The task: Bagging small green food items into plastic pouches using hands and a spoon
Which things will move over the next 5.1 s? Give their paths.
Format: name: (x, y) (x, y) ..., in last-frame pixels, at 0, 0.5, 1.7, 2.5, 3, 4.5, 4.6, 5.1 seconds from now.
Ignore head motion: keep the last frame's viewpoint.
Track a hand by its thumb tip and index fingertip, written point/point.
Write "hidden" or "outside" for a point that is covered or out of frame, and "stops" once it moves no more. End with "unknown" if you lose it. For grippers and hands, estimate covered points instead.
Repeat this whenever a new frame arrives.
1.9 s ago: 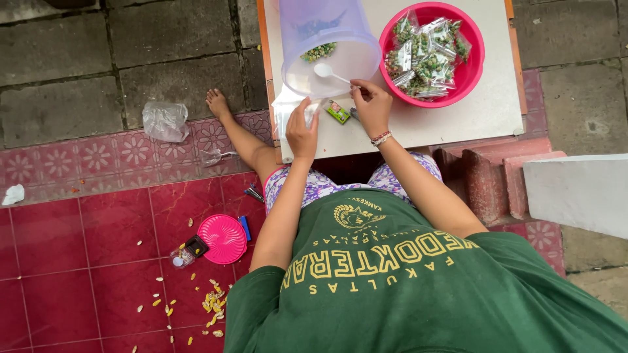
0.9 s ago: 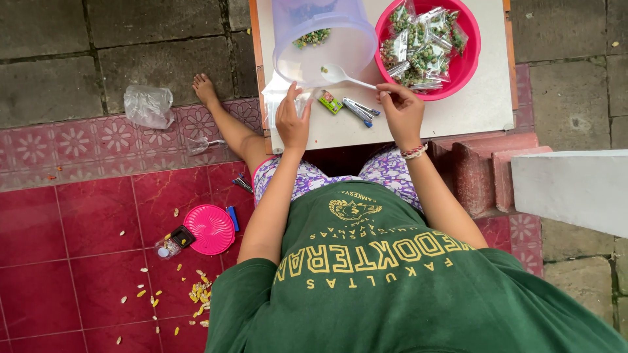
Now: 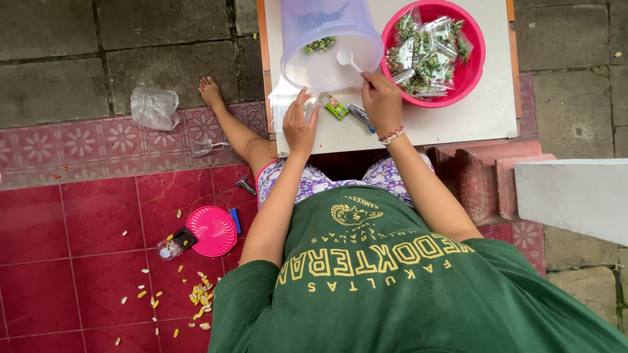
white plastic spoon: (351, 64) (333, 60) (349, 81) (346, 71) (335, 62) (349, 78) (342, 76) (324, 61)
right hand: (367, 82)/(361, 75) (353, 82)/(349, 73) (382, 101)/(380, 91) (366, 84)/(361, 78) (357, 81)/(354, 72) (374, 91)/(369, 85) (367, 90)/(363, 82) (345, 81)/(342, 72)

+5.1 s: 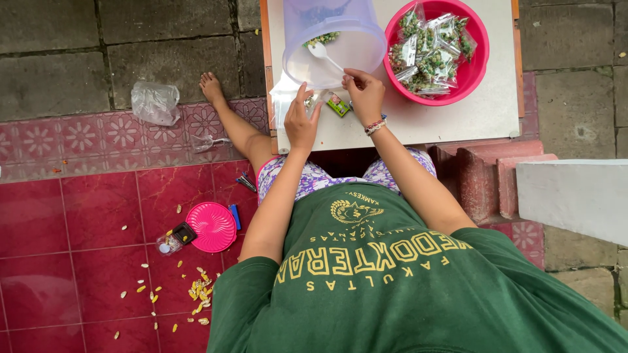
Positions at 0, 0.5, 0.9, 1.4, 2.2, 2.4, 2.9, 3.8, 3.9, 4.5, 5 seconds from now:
white plastic spoon: (327, 57) (346, 68) (352, 92) (342, 86) (320, 60) (324, 62) (333, 63) (350, 75) (354, 81) (346, 91) (342, 97)
right hand: (348, 78)/(345, 69) (378, 87)/(374, 78) (388, 96)/(383, 92) (369, 91)/(361, 88) (341, 81)/(336, 73) (347, 81)/(342, 74) (354, 75)/(347, 70) (387, 88)/(381, 83) (394, 92)/(388, 87) (379, 104)/(371, 103) (374, 114)/(361, 110)

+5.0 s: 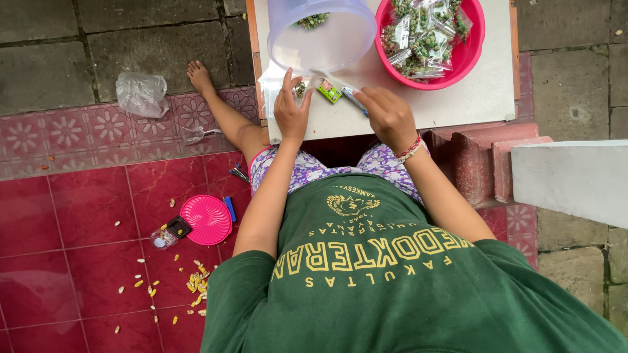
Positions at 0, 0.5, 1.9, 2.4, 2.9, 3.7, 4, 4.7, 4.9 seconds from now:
white plastic spoon: (334, 81) (332, 51) (342, 61) (333, 75) (332, 72) (315, 16) outside (335, 48) (341, 61)
right hand: (368, 98)/(354, 95) (354, 66)/(347, 59) (386, 65)/(378, 59) (362, 78)/(356, 74) (360, 79)/(355, 76) (323, 33)/(311, 29) (328, 21)/(316, 15) (360, 52)/(356, 49) (353, 60)/(349, 59)

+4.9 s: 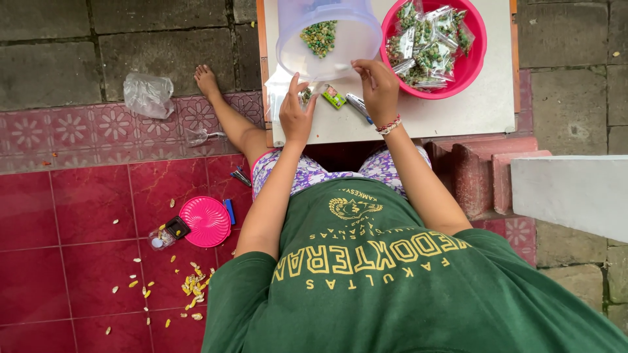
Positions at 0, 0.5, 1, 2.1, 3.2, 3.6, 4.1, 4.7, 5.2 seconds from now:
white plastic spoon: (346, 67) (332, 63) (340, 64) (337, 79) (348, 59) (347, 73) (348, 71) (336, 58) (355, 72)
right hand: (357, 66)/(354, 65) (349, 73)/(343, 74) (369, 75)/(361, 72) (372, 77)/(357, 80) (380, 66)/(372, 58) (385, 76)/(375, 69) (370, 73)/(361, 64) (363, 70)/(358, 62) (395, 81)/(389, 71)

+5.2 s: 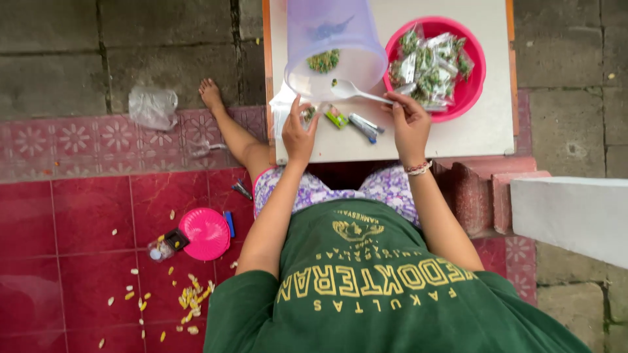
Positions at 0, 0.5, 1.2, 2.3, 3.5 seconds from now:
white plastic spoon: (357, 93) (357, 90) (340, 78) (340, 105) (329, 85)
small clear plastic pouch: (309, 113) (309, 112) (310, 112) (314, 114) (336, 115)
left hand: (319, 115)/(298, 95) (319, 114)/(298, 95) (319, 114)/(298, 94) (322, 116)/(298, 97) (329, 108)/(331, 97)
right hand: (397, 102)/(390, 93) (382, 102)/(372, 95) (367, 89)/(362, 79) (371, 110)/(358, 108) (341, 108)/(341, 107)

